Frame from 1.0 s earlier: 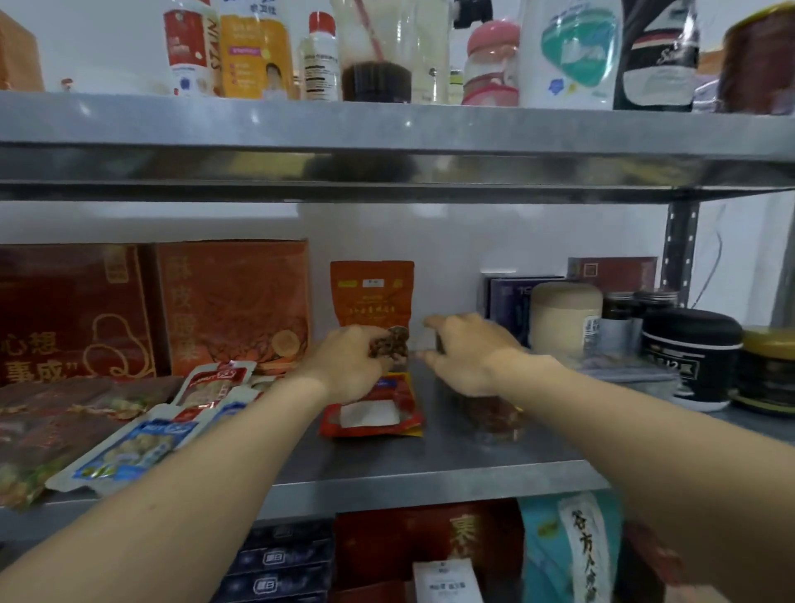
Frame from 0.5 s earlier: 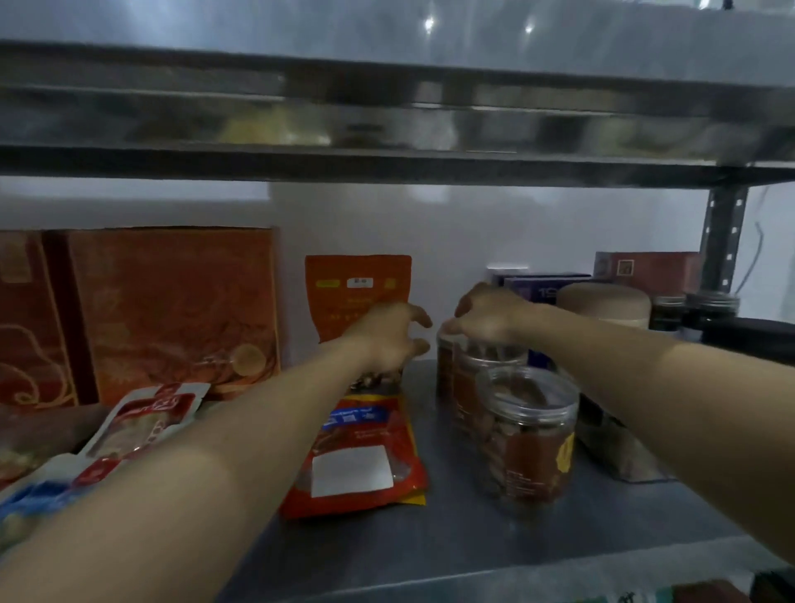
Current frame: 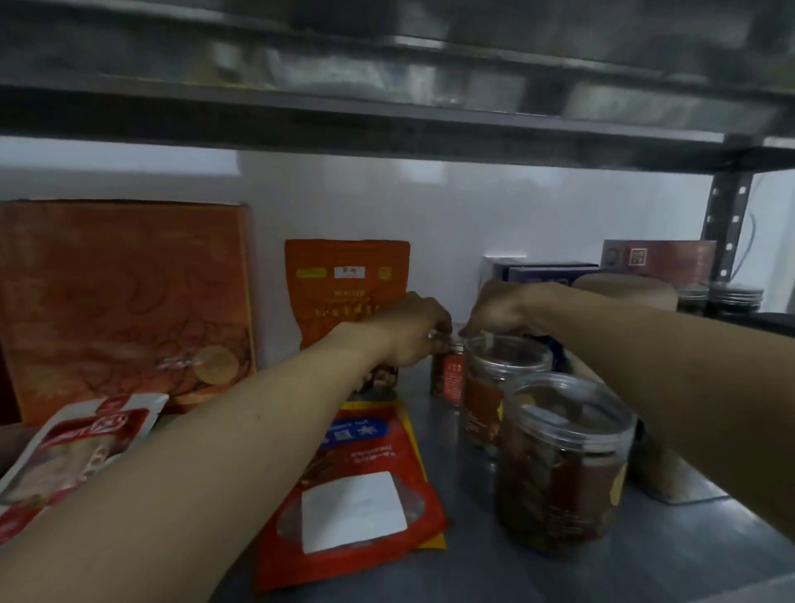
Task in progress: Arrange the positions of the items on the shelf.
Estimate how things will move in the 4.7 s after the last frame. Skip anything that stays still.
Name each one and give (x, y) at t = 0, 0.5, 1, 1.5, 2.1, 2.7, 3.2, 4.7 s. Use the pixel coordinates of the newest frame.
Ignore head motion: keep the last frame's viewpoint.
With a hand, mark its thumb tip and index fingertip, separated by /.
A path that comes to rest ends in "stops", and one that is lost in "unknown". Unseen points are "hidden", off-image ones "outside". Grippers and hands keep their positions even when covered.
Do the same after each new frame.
small clear jar with red label: (450, 370) (442, 370) (440, 371) (440, 400) (440, 400) (440, 400) hidden hidden
clear nut jar with brown label: (494, 392) (494, 392) (494, 392) (487, 404) (474, 399) (468, 401) (484, 461) hidden
clear nut jar with brown label: (562, 463) (562, 463) (562, 463) (562, 463) (562, 463) (562, 463) (567, 477) hidden
left hand: (448, 340)/(448, 330) (433, 334)/(436, 329) (446, 335)/(441, 315) (485, 369)/(483, 341) (480, 367)/(471, 351) (469, 363)/(464, 329) (607, 445)/(563, 379) outside/(212, 537)
right hand: (462, 333)/(477, 331) (433, 333)/(452, 323) (447, 319)/(467, 311) (459, 352)/(494, 345) (460, 353)/(471, 350) (446, 342)/(473, 340) (545, 403)/(545, 410) unknown

